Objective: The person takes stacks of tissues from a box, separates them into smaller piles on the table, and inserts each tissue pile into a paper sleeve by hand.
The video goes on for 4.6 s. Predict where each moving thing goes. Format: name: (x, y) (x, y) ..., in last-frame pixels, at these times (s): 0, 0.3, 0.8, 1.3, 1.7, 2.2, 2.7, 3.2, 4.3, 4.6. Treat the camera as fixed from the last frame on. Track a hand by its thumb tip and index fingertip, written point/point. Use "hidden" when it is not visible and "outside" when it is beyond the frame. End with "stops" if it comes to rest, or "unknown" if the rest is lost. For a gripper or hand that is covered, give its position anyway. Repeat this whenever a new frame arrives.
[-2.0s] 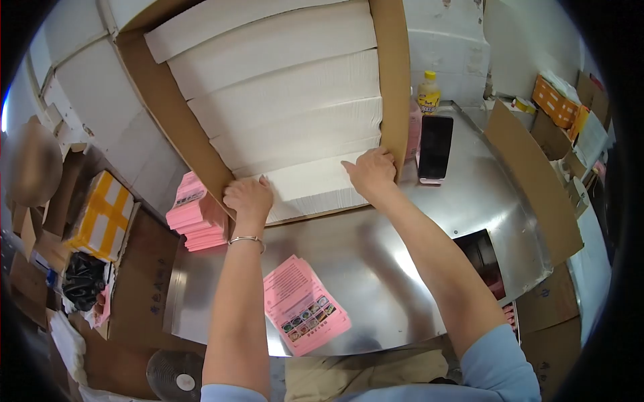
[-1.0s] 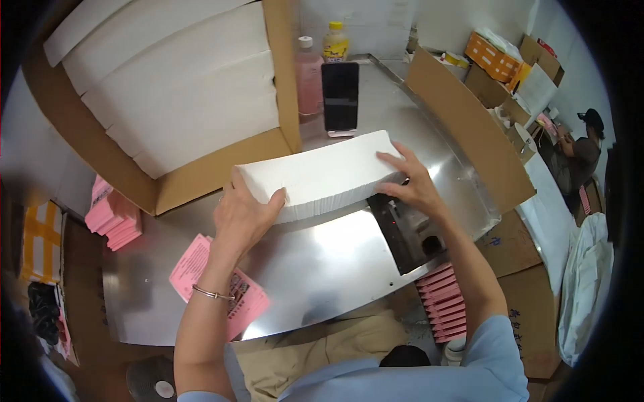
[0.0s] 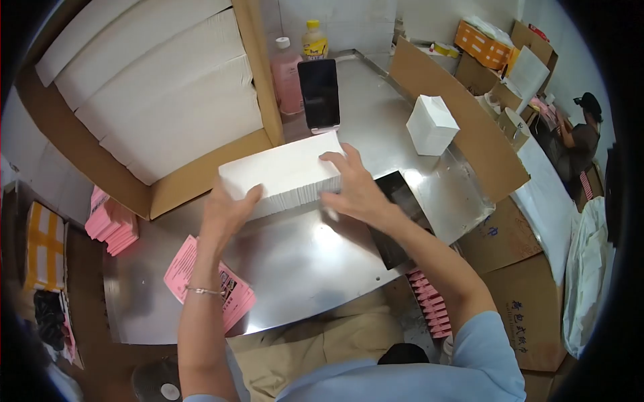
white tissue stack: (282, 175) (271, 179) (270, 179) (270, 193) (349, 132) (416, 98) (411, 101) stops
white tissue stack: (432, 126) (432, 126) (432, 126) (432, 126) (442, 124) (457, 175) (459, 174) (452, 179) stops
white tissue stack: hidden (374, 120) (408, 126) (408, 126) (416, 126) (442, 149) stops
white tissue stack: hidden hidden hidden (368, 121) (385, 129) (430, 126) stops
pink printed paper sleeve: (208, 284) (208, 284) (208, 284) (208, 284) (208, 284) (208, 284) (208, 284) (218, 269) (348, 244) (351, 241)
left hand: (255, 191)/(226, 176) (237, 188)/(213, 178) (262, 172)/(220, 172) (277, 201)/(248, 174) (347, 126)/(347, 136) (408, 99)/(391, 96) (406, 203)/(416, 177) (213, 278)/(195, 259) (356, 277)/(338, 243) (356, 276)/(342, 247)
right hand: (328, 196)/(327, 158) (378, 155)/(381, 129) (313, 193)/(308, 151) (366, 156)/(356, 143) (455, 128)/(446, 128) (480, 190)/(466, 179) (451, 184)/(463, 171) (457, 180)/(457, 178) (449, 182)/(459, 168) (452, 179)/(452, 178)

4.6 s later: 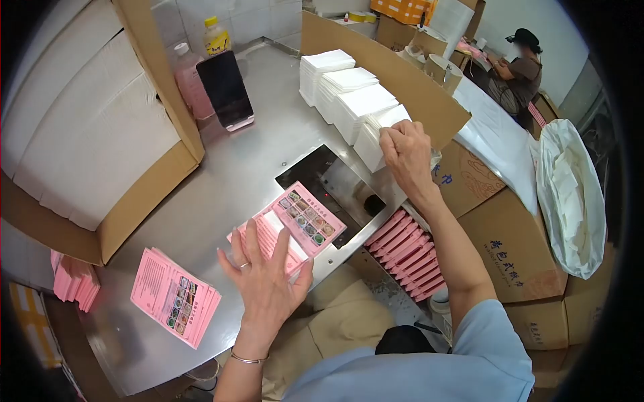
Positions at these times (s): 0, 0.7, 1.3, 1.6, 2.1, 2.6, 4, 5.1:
pink printed paper sleeve: (288, 230) (300, 208) (351, 191) (351, 191) hidden hidden hidden hidden
pink printed paper sleeve: (175, 297) (175, 297) (188, 278) (285, 247) (286, 246) (287, 246) (305, 249) (352, 193)
pink printed paper sleeve: hidden hidden hidden (179, 296) (179, 296) (179, 296) (179, 296) (243, 267)
left hand: (307, 264)/(281, 239) (290, 279)/(277, 234) (209, 297)/(204, 286) (286, 266)/(283, 255) (290, 268)/(288, 259) (290, 267)/(289, 260) (306, 275)/(291, 247) (249, 275)/(247, 260)
right hand: (382, 136)/(382, 136) (300, 208)/(293, 198) (383, 144)/(385, 135) (386, 143)/(386, 135) (384, 144)/(389, 144) (385, 141)/(390, 148) (391, 146)/(387, 127) (380, 150)/(383, 140)

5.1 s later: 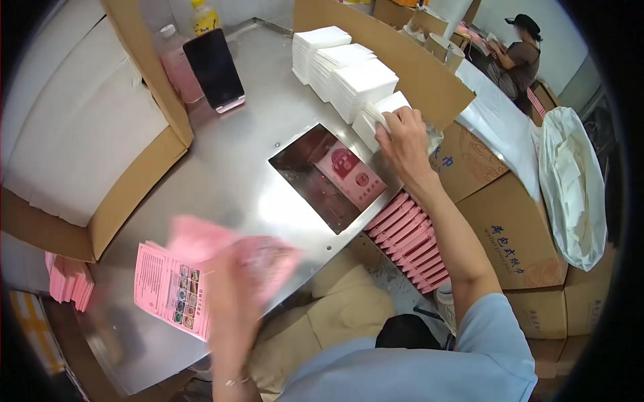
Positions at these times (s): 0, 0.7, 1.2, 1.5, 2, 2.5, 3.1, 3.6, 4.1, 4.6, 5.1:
pink printed paper sleeve: (234, 258) (309, 233) (277, 227) (287, 230) (279, 217) (347, 175) hidden hidden hidden hidden hidden
pink printed paper sleeve: (175, 289) (175, 289) (175, 289) (175, 289) (175, 289) (177, 284) (294, 236) (284, 222) (302, 227) (307, 239) (273, 229)
left hand: (243, 266)/(240, 250) (315, 266)/(301, 240) (299, 258)/(276, 224) (304, 256)/(277, 230) (305, 256)/(277, 208) (180, 304)/(164, 288) (291, 264)/(296, 244) (307, 262)/(275, 220) (311, 256)/(289, 228) (303, 265)/(290, 237) (294, 265)/(264, 220)
right hand: (380, 129)/(383, 119) (352, 182)/(342, 160) (340, 177)/(341, 150) (376, 134)/(379, 128) (289, 232)/(276, 216) (365, 140)/(371, 125) (386, 133)/(382, 115) (298, 245)/(286, 233) (376, 136)/(377, 129) (392, 129)/(387, 112) (304, 259)/(278, 243)

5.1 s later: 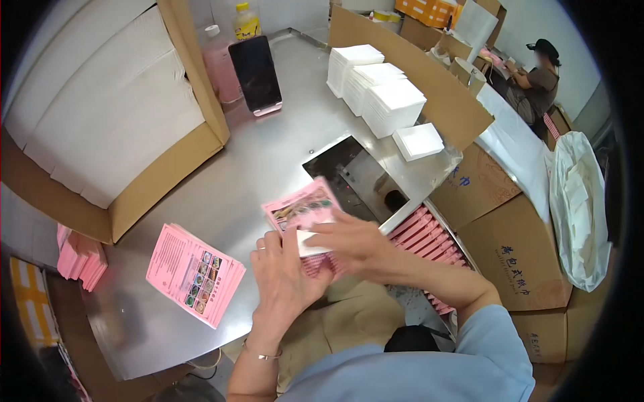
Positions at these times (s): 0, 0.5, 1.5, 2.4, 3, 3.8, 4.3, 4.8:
pink printed paper sleeve: (307, 227) (328, 231) (327, 198) hidden hidden hidden hidden hidden
pink printed paper sleeve: (195, 274) (195, 274) (195, 274) (330, 238) (313, 226) (338, 243) (338, 241) (316, 207)
left hand: (318, 265)/(296, 219) (323, 268)/(308, 234) (307, 269)/(299, 226) (339, 275)/(329, 238) (327, 252)/(307, 221) (322, 273)/(315, 239) (320, 275)/(315, 239) (330, 257)/(307, 211)
right hand: (331, 259)/(310, 241) (408, 146)/(411, 137) (329, 194)/(322, 182) (363, 223)/(353, 205) (407, 157)/(413, 153) (405, 155)/(411, 142) (411, 154)/(409, 143) (307, 223)/(303, 211)

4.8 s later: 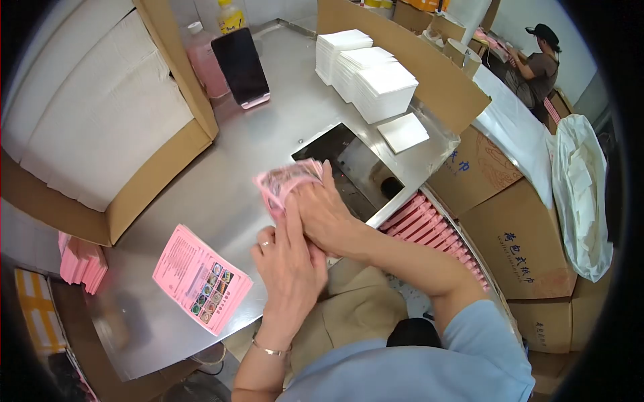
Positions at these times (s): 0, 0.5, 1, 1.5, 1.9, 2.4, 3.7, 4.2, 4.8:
white tissue stack: (402, 133) (401, 131) (401, 53) hidden hidden hidden hidden hidden hidden
white tissue stack: (384, 91) (384, 91) (384, 91) (384, 91) (384, 91) (384, 91) (384, 91) (392, 122) (396, 123)
pink printed paper sleeve: (295, 199) (364, 170) (364, 170) hidden hidden hidden hidden hidden hidden
pink printed paper sleeve: (202, 278) (298, 223) (294, 223) (294, 221) (312, 223) (282, 225) (343, 187) (343, 187) hidden
pink printed paper sleeve: hidden (200, 277) (200, 277) (200, 277) (200, 277) (200, 277) (200, 277) (178, 258) (327, 226)
left hand: (323, 249)/(295, 203) (294, 269)/(274, 230) (301, 241)/(298, 232) (303, 241)/(300, 233) (315, 248)/(309, 231) (311, 245)/(278, 207) (244, 291)/(238, 276) (200, 282)/(199, 271) (325, 251)/(319, 237)
right hand: (298, 215)/(294, 202) (387, 155)/(392, 146) (390, 75)/(395, 76) (376, 93)/(390, 96) (378, 115)/(373, 93) (317, 202)/(313, 189) (350, 153)/(351, 144) (387, 126)/(397, 119) (387, 145)/(383, 122)

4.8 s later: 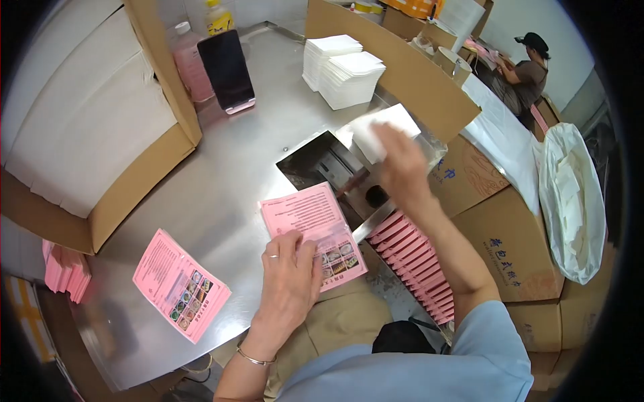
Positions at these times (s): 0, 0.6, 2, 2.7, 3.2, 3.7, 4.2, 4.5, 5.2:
pink printed paper sleeve: (313, 237) (288, 227) (356, 184) hidden hidden hidden hidden hidden hidden
pink printed paper sleeve: (181, 285) (181, 285) (175, 276) (302, 233) (277, 239) (283, 235) (288, 225) (315, 189) (359, 191)
pink printed paper sleeve: hidden hidden hidden (181, 280) (181, 280) (181, 280) (181, 280) (181, 280) (306, 230)
left hand: (312, 262)/(305, 248) (304, 254)/(282, 223) (184, 310)/(179, 293) (303, 264)/(301, 245) (300, 266)/(274, 225) (311, 258)/(284, 230) (295, 274)/(272, 225) (269, 287)/(270, 260) (314, 269)/(316, 237)
right hand: (375, 155)/(372, 131) (375, 145)/(387, 131) (374, 140)/(382, 138) (375, 153)/(370, 132) (317, 235)/(317, 222) (379, 138)/(383, 142) (308, 284)/(290, 270) (318, 188)/(318, 185) (374, 161)/(366, 135)

